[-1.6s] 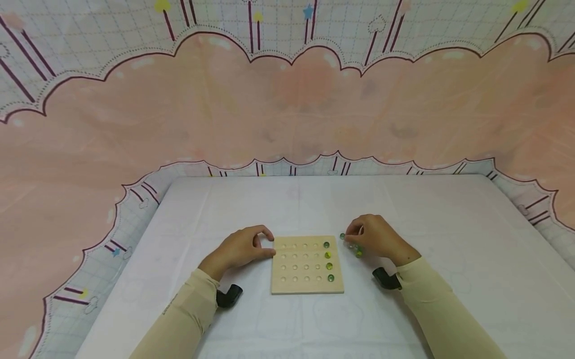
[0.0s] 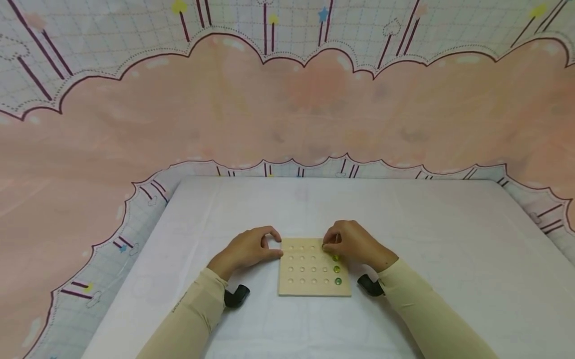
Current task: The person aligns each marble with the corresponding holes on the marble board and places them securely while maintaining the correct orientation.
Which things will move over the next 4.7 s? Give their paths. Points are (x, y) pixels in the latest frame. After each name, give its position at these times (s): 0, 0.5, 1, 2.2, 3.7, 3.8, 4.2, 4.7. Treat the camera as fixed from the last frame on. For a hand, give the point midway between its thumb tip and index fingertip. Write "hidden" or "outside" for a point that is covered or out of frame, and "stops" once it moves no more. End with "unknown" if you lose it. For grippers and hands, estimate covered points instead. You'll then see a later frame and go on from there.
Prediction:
right hand: (318, 247) (316, 248) (318, 248) (344, 239) (345, 242) (345, 242) (342, 242) (338, 243)

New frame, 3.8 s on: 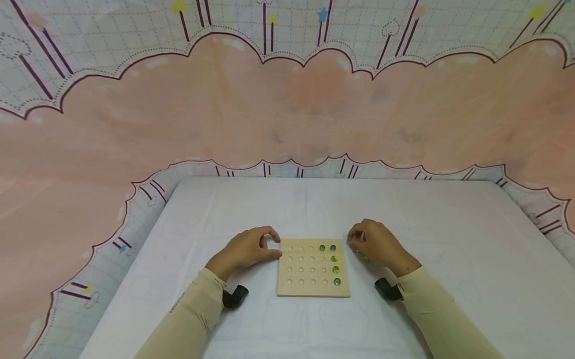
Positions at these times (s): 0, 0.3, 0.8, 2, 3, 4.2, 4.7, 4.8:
green glass marble: (349, 240) (347, 239) (343, 242) (324, 255) stops
right hand: (343, 243) (341, 242) (336, 243) (319, 257) (319, 257) (348, 250) stops

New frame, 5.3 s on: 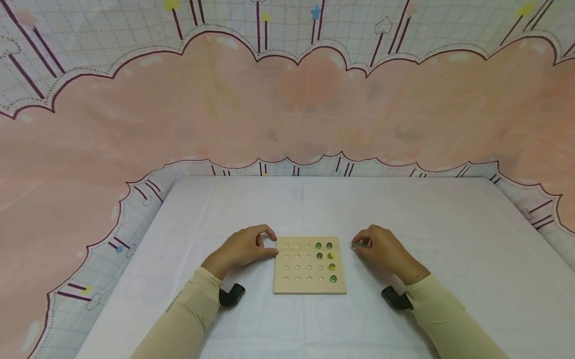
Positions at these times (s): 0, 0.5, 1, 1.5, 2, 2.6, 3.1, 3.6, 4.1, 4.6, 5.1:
clear amber marble: (353, 245) (351, 246) (344, 249) (334, 253) (323, 260) (321, 266) stops
right hand: (348, 248) (346, 248) (338, 252) (328, 256) (317, 262) (315, 267) (316, 267) (328, 258) (345, 252) (352, 248) (353, 248)

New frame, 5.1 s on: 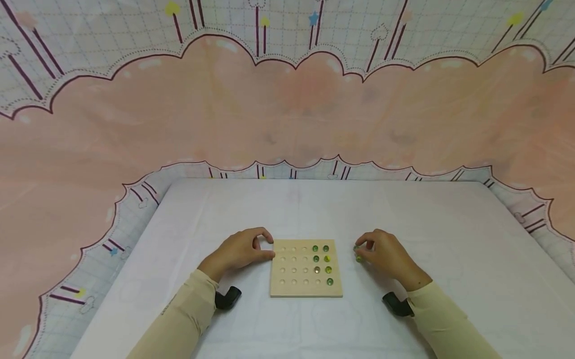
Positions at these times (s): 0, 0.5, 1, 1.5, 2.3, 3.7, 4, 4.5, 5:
green glass marble: (356, 248) (355, 248) (354, 248) (352, 252) (348, 252) (318, 278) (316, 282) stops
right hand: (350, 250) (350, 250) (349, 250) (347, 255) (342, 254) (312, 280) (310, 284) (311, 284) (314, 278)

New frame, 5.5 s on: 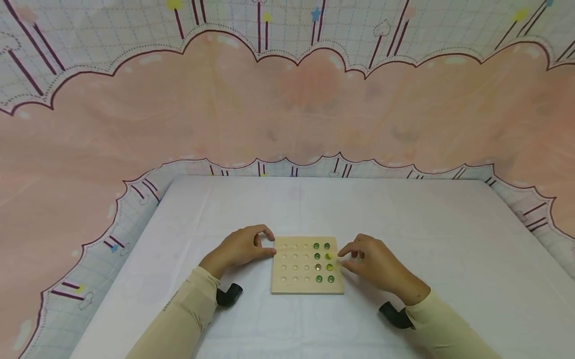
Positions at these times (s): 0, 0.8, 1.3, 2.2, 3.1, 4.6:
green glass marble: (360, 252) (360, 252) (360, 252) (360, 253) (339, 247) (305, 244)
right hand: (333, 262) (352, 251) (354, 253) (354, 253) (334, 248) (299, 245)

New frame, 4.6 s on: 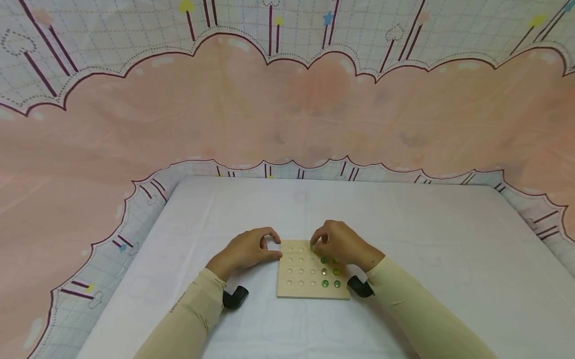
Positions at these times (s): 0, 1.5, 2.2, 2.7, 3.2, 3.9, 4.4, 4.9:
right hand: (306, 248) (339, 252) (356, 255) (362, 259) stops

